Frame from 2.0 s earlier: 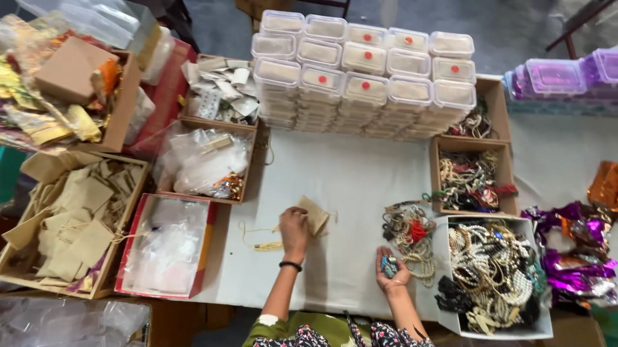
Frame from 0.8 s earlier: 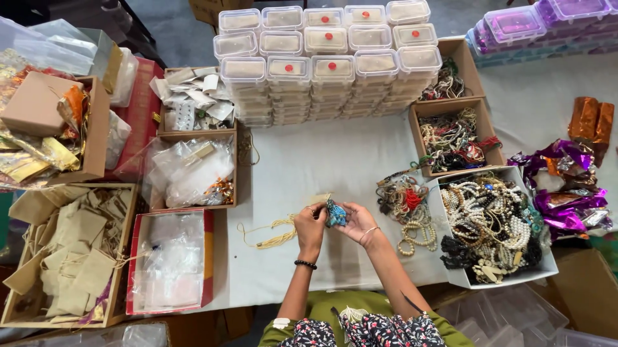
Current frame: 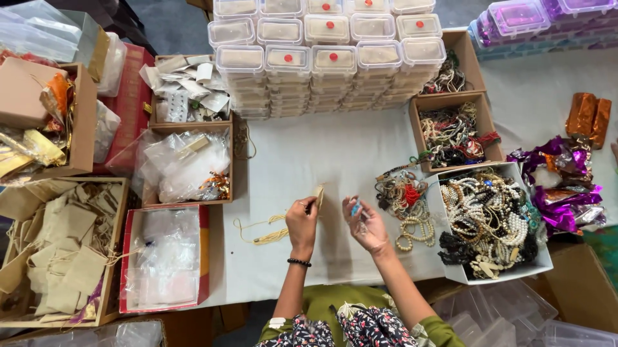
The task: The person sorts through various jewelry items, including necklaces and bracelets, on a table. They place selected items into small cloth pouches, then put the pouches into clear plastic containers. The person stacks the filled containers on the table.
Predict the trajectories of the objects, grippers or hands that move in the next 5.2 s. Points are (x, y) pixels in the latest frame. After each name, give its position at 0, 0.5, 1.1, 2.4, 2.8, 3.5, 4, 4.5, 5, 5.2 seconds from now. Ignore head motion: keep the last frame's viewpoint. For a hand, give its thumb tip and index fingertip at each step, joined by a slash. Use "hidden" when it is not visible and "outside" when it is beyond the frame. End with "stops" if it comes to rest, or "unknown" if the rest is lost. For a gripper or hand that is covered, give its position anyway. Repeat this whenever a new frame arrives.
blue bead necklace: (356, 208) (343, 211) (337, 210) hidden hidden hidden hidden hidden hidden hidden
beige cloth pouch: (319, 198) (329, 199) (325, 200) (335, 206) (334, 205) (335, 203) (332, 201) (333, 196) (325, 203) (333, 208)
left hand: (315, 202)/(315, 198) (327, 207)/(321, 192) (323, 205)/(315, 190) (308, 218)/(314, 207) (311, 215)/(315, 210) (327, 223)/(331, 218) (326, 207)/(326, 204) (330, 198)/(321, 199) (316, 191)/(318, 200) (287, 205)/(290, 204)
right hand: (360, 202)/(355, 196) (352, 202)/(338, 201) (350, 213)/(338, 205) (357, 221)/(355, 213) (340, 213)/(339, 208) (346, 224)/(337, 212) (343, 205)/(353, 195) (339, 207)/(340, 197) (331, 212)/(328, 199) (342, 203)/(341, 198)

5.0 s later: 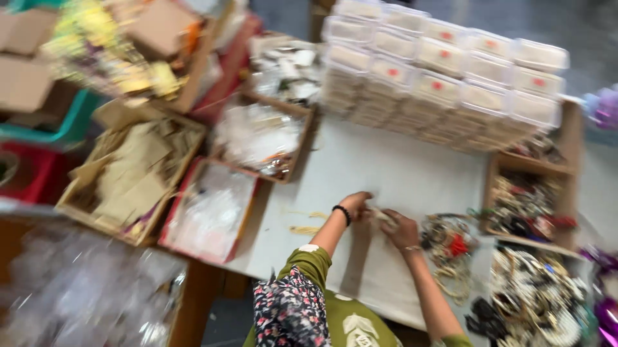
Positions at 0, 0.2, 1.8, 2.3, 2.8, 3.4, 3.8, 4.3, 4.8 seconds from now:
beige cloth pouch: (379, 212) (385, 219) hidden hidden (397, 209) (371, 229) (380, 226) stops
clear plastic container: hidden hidden (148, 337) (137, 331) (127, 334) (322, 218) (375, 227) (378, 227) (380, 225)
left hand: (371, 197)/(369, 206) (344, 201)/(345, 201) (189, 315)/(179, 317) (163, 325)/(158, 327) (156, 325)/(149, 339) (317, 232)/(314, 231) (368, 243)/(363, 228) (373, 243)/(360, 208) (369, 246)/(369, 219)
right hand: (382, 223)/(384, 210) (395, 218)/(394, 213) unknown

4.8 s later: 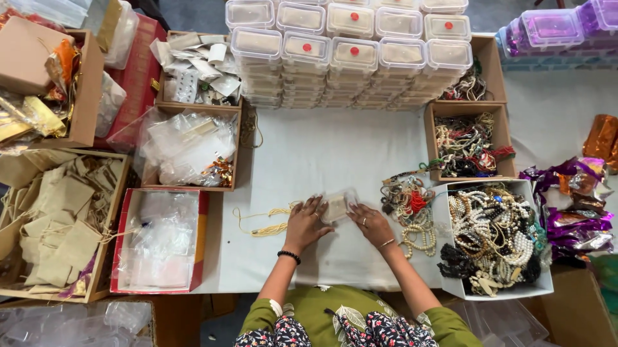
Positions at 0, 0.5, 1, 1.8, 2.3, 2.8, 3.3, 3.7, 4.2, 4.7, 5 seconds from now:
clear plastic container: (336, 207) (338, 207) (355, 148) (398, 130) (399, 123) (405, 121) stops
yellow multi-strand necklace: (269, 227) (269, 227) (269, 227) (269, 227) (269, 227) (269, 227) (282, 218) (285, 219) (311, 194) (326, 198) (325, 195)
left hand: (331, 230)/(326, 204) (328, 226)/(326, 205) (323, 241)/(315, 219) (323, 242)/(315, 220) (324, 242)/(316, 219) (320, 242)/(318, 227) (272, 216)/(264, 213) (271, 216)/(268, 217) (233, 222)/(230, 223) (242, 212)/(238, 214) (257, 226)/(253, 229)
right hand: (354, 221)/(348, 212) (352, 216)/(349, 213) (366, 156)/(365, 156) (409, 143)/(410, 148) (404, 152)/(413, 129) (296, 201)/(292, 193) (293, 206)/(293, 202) (295, 206)/(295, 205) (390, 178)/(390, 175) (404, 173)/(405, 173) (393, 190)/(394, 190)

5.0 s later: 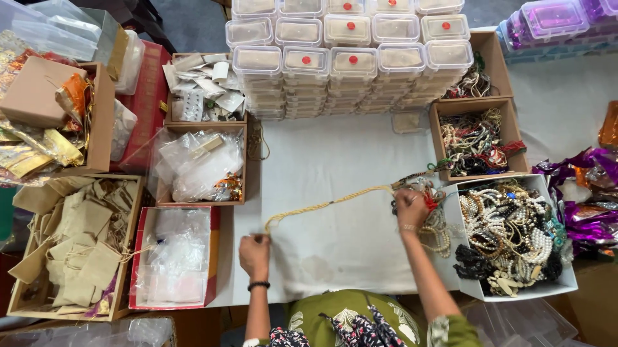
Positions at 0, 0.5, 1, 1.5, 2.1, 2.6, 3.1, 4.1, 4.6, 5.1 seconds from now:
yellow multi-strand necklace: (330, 202) (329, 202) (315, 214) (337, 210) (346, 211) (338, 219) (330, 224) (325, 232) (345, 222) (349, 231)
left hand: (266, 236)/(263, 239) (325, 249)/(321, 249) (298, 229)/(297, 225) (329, 168)/(359, 188) (343, 179)/(362, 178) (344, 199)/(344, 198) (351, 214)/(358, 191) (309, 148)/(355, 157) (335, 174)/(374, 192) (348, 197)/(384, 222)
right hand: (399, 192)/(400, 192) (336, 223)/(337, 221) (331, 204)/(330, 202) (340, 202)/(338, 198) (350, 193)/(347, 188) (347, 196)/(340, 194) (338, 202)/(335, 200) (330, 204)/(331, 198) (344, 176)/(339, 168) (356, 185)/(340, 184)

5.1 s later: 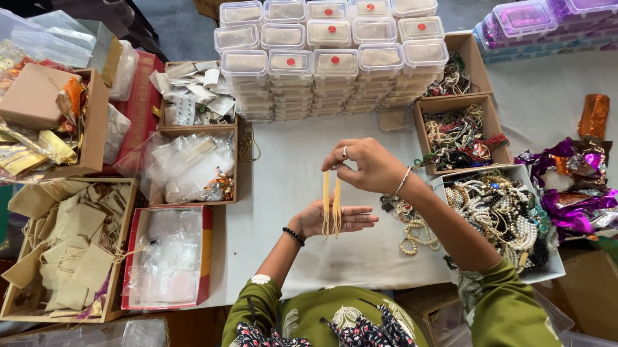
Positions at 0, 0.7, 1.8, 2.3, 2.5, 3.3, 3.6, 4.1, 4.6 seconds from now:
yellow multi-strand necklace: (331, 203) (324, 204) hidden (320, 196) (320, 197) (316, 200) (319, 204) stops
left hand: (336, 186)/(372, 209) (317, 187)/(348, 192) (300, 174)/(316, 159) (302, 174)/(320, 159) (300, 174)/(316, 158) (300, 174)/(316, 158) (305, 175)/(322, 160) stops
right hand: (340, 168)/(325, 168) (338, 178)/(331, 173) (314, 205)/(308, 201) (327, 183)/(326, 179) (332, 189)/(330, 182) (322, 204)/(319, 202) (322, 200)/(315, 195) (322, 201)/(324, 198) (322, 206)/(323, 201)

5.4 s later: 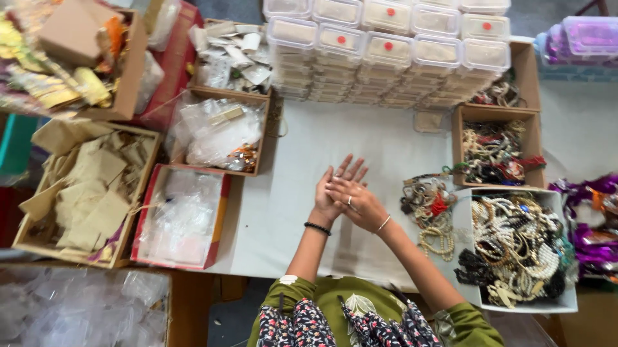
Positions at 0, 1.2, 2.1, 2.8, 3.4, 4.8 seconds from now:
yellow multi-strand necklace: hidden (372, 217) (302, 200) hidden hidden hidden
beige cloth pouch: hidden (101, 203) (283, 203) (316, 196) (344, 184) (359, 180)
left hand: (330, 166)/(350, 154) (121, 195)/(110, 204) (283, 202)/(285, 199) (309, 195)/(308, 194) (329, 190)/(326, 180) (339, 195)/(346, 194)
right hand: (338, 201)/(328, 188) (386, 211)/(372, 201) (320, 172)/(287, 191) (341, 182)/(323, 194) (356, 197)/(353, 188) (357, 206)/(355, 188)

